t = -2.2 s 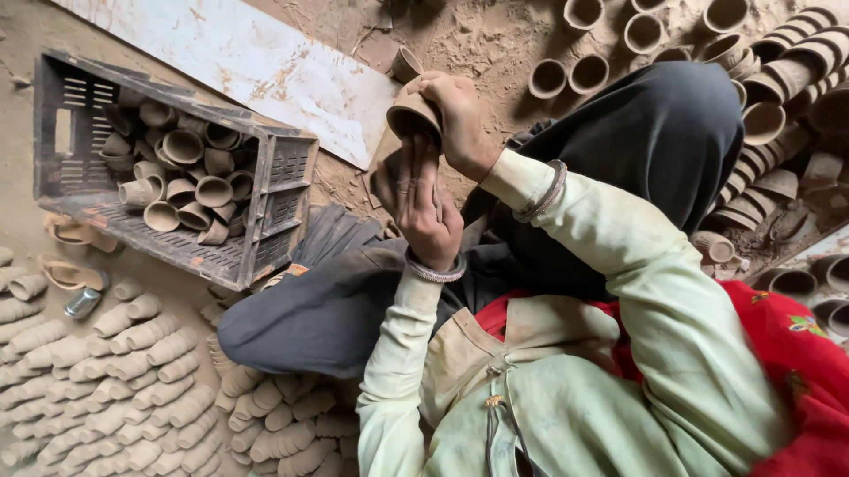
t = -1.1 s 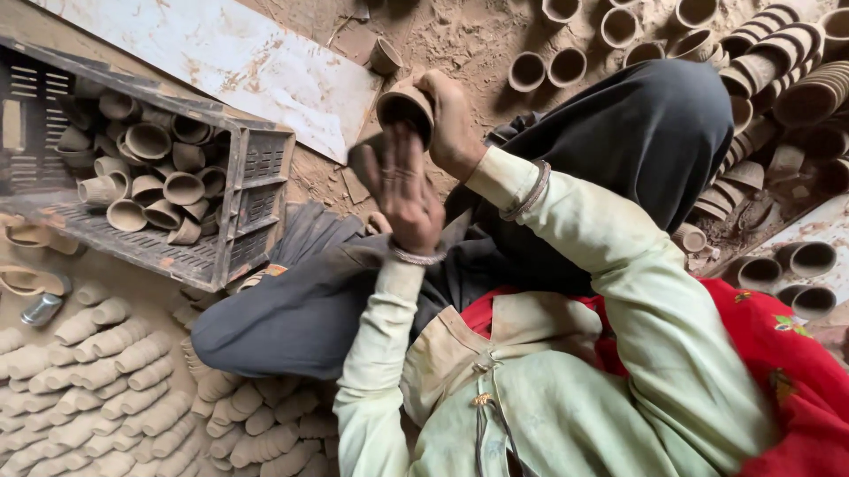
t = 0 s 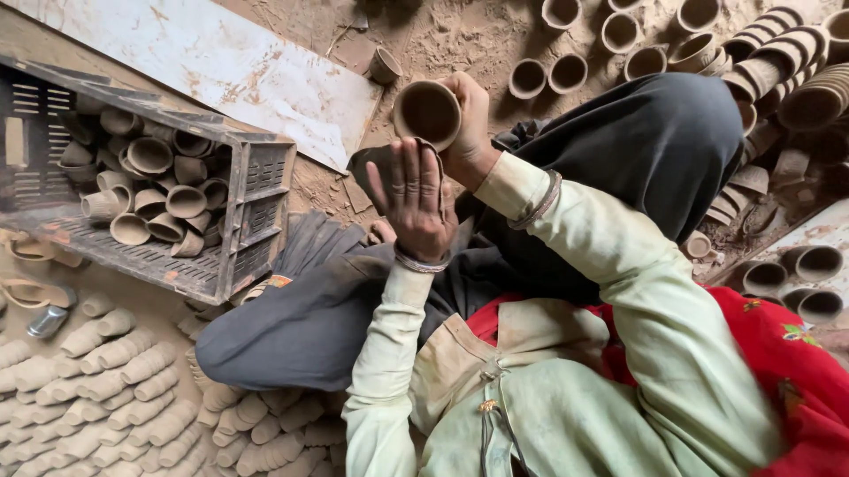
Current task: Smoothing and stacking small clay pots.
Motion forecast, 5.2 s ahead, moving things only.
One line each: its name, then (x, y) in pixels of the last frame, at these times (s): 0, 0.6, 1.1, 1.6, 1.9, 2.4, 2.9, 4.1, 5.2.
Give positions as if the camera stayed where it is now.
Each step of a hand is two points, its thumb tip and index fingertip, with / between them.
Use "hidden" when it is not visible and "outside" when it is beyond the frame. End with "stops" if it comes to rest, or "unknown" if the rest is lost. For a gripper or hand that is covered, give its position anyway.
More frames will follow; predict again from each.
small clay cup: (427, 114) (432, 112) (426, 128) (422, 133) (412, 142) (412, 122) (423, 103) (424, 130) (387, 197)
flat pottery shard: (385, 170) (366, 143) (361, 183) (359, 178) (424, 194) (422, 180) (430, 167) (388, 202) (347, 169)
left hand: (435, 177)/(418, 138) (427, 156)/(412, 119) (348, 181)/(342, 156) (397, 198)/(375, 159) (444, 202)/(428, 165) (437, 190)/(426, 154) (444, 184)/(432, 145) (400, 225)/(389, 193) (314, 184)/(340, 141)
right hand: (440, 79)/(428, 89) (448, 76)/(436, 87) (435, 86)/(402, 109) (431, 87)/(399, 112) (426, 108)/(398, 127) (428, 90)/(400, 110) (438, 79)/(421, 89) (434, 91)/(395, 113) (397, 153)/(382, 164)

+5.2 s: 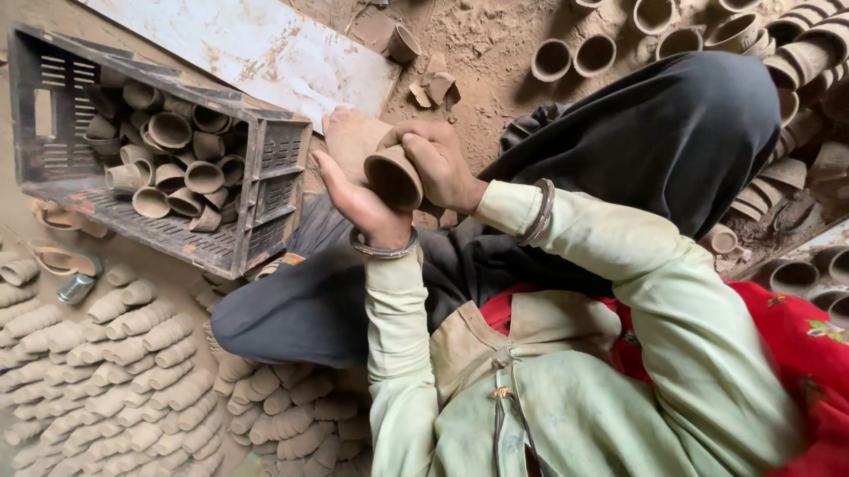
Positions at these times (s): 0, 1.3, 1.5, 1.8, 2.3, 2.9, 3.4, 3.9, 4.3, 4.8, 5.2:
small clay cup: (394, 175) (424, 121) (406, 138) (396, 135) (406, 156) (410, 119) (403, 156) (423, 163) (427, 155) stops
flat pottery shard: (356, 146) (327, 149) (360, 203) (399, 182) (387, 206) (406, 167) (396, 206) (394, 211) (381, 202) (367, 177) (431, 201)
left hand: (322, 160)/(349, 118) (364, 173)/(333, 128) (432, 186)/(425, 170) (416, 173)/(402, 149) (438, 192)/(424, 162) (426, 171)/(427, 141) (430, 187)/(410, 158) (452, 192)/(442, 168) (441, 186)/(427, 159) (429, 187)/(437, 164) (443, 199)/(440, 176)
right hand: (406, 131)/(391, 143) (436, 78)/(408, 102) (412, 120)/(406, 120) (409, 124)/(395, 115) (398, 128)/(399, 135) (420, 103)/(405, 103) (396, 134)/(393, 136) (411, 129)/(423, 144) (421, 114)/(421, 145) (420, 137)/(418, 141) (407, 150)/(420, 138)

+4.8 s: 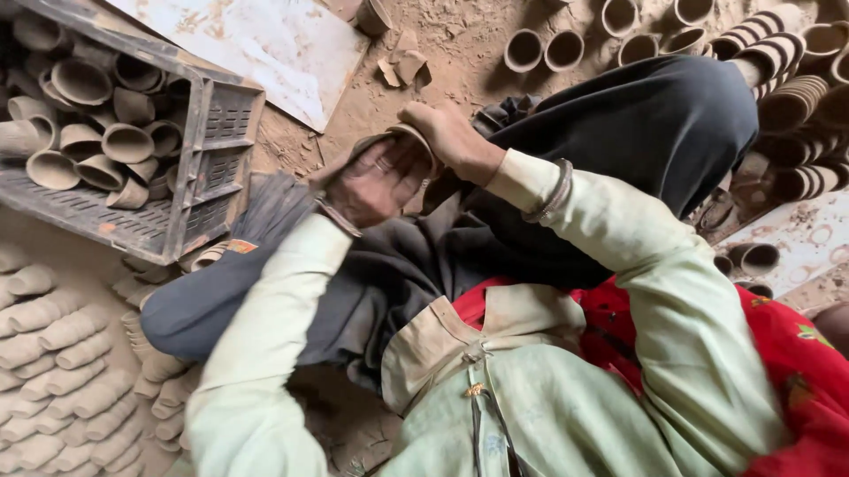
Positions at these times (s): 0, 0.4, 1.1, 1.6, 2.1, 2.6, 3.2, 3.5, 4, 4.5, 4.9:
small clay cup: (415, 146) (419, 145) (417, 151) (408, 141) (443, 134) (418, 134) (431, 107) (399, 89) (427, 43) (388, 55) (428, 122)
flat pottery shard: (348, 162) (418, 194) (367, 193) (391, 207) (353, 212) (362, 206) (369, 191) (318, 180) (298, 148) (327, 154) (313, 164)
left hand: (415, 178)/(426, 153) (431, 192)/(429, 167) (427, 190)/(428, 164) (392, 187)/(408, 158) (319, 209)/(325, 166) (331, 210)/(337, 175) (374, 210)/(368, 178) (302, 193)/(268, 152) (298, 154)/(294, 116) (307, 156)/(323, 118) (271, 181)/(289, 138)
right hand: (408, 122)/(404, 126) (398, 136)/(412, 124) (406, 122)/(399, 133) (399, 113)/(401, 127) (419, 86)/(400, 145) (424, 81)/(385, 119) (437, 62)/(395, 93) (424, 53)/(392, 64) (403, 61)/(407, 25) (370, 122)/(365, 92) (423, 62)/(382, 95)

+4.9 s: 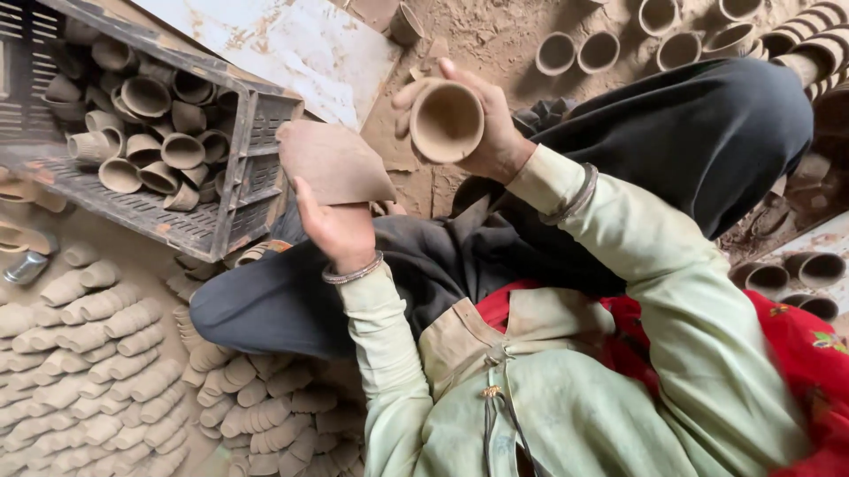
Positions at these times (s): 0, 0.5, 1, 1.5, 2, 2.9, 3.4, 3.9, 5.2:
small clay cup: (446, 121) (437, 142) (446, 112) (451, 111) (452, 102) (452, 95) (434, 104) stops
flat pottery shard: (334, 163) (355, 166) (376, 168) (412, 167) (409, 169) (382, 170) (408, 170) (355, 165) (336, 157)
left hand: (294, 179)/(313, 138) (311, 185)/(330, 149) (360, 191)/(363, 157) (428, 188)/(402, 143) (469, 165)/(458, 128) (365, 176)/(350, 140) (385, 173)/(379, 124) (418, 176)/(411, 134) (424, 162)/(430, 118)
right hand: (441, 62)/(401, 94) (430, 89)/(393, 137) (460, 56)/(420, 90) (472, 58)/(432, 79) (477, 62)/(437, 76) (471, 50)/(429, 66) (469, 61)/(417, 70) (462, 71)/(413, 82) (456, 56)/(412, 85)

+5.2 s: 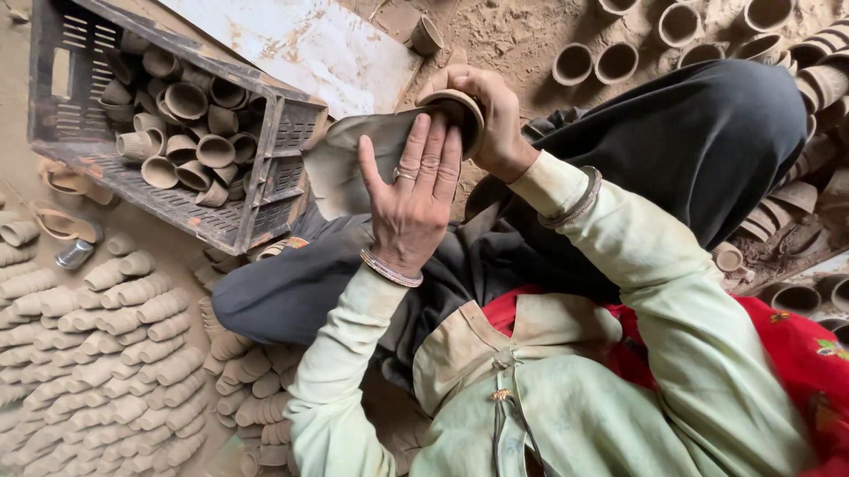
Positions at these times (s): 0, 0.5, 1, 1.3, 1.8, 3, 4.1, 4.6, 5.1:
small clay cup: (454, 117) (442, 133) (426, 134) (422, 137) (450, 133) (398, 142) (432, 142) (431, 135) (425, 160)
flat pottery shard: (356, 162) (386, 192) (340, 145) (379, 185) (331, 202) (355, 155) (362, 178) (378, 179) (327, 178)
left hand: (438, 167)/(445, 125) (451, 182)/(459, 169) (423, 162)/(432, 133) (436, 191)/(444, 168) (330, 217)/(315, 163) (357, 171)/(346, 126) (442, 176)/(429, 127) (440, 174)/(429, 129) (326, 198)/(306, 145)
right hand: (471, 67)/(429, 94) (450, 99)/(434, 116) (421, 96)/(422, 118) (416, 109)/(421, 122) (453, 76)/(415, 124) (421, 170)/(388, 95) (415, 191)/(401, 129) (418, 184)/(410, 120) (411, 201)/(399, 135)

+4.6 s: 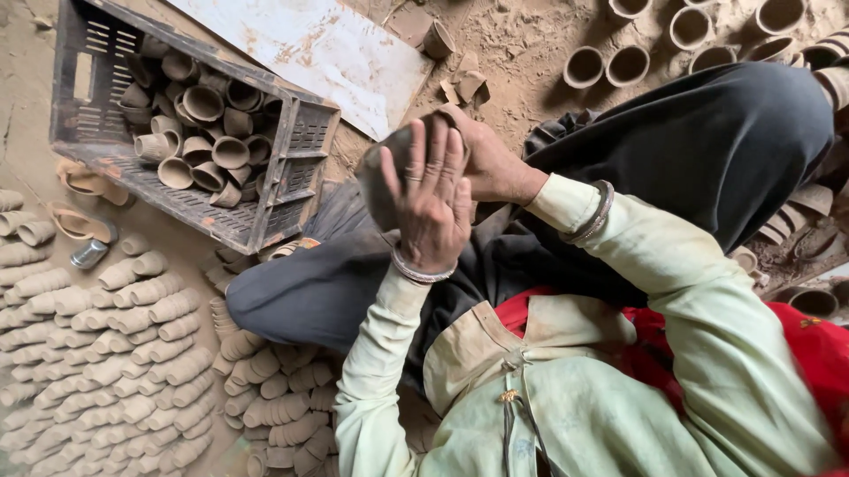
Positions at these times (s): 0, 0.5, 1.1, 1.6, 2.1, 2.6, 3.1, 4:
small clay cup: (444, 130) (438, 155) (444, 141) (432, 125) (429, 127) (431, 89) (407, 112) (400, 125)
flat pottery shard: (391, 172) (341, 168) (387, 163) (415, 171) (416, 185) (405, 180) (400, 195) (408, 203)
left hand: (454, 169)/(444, 123) (340, 189)/(322, 135) (436, 165)/(421, 124) (471, 176)/(455, 131) (461, 174)/(446, 136) (467, 138)/(429, 109) (439, 142)/(401, 117) (443, 150)/(402, 124)
right hand: (430, 179)/(425, 114) (423, 195)/(413, 128) (421, 165)/(424, 108) (432, 146)/(432, 103) (429, 137)/(429, 101) (450, 82)/(431, 88) (415, 106)/(414, 93) (400, 125)/(403, 107)

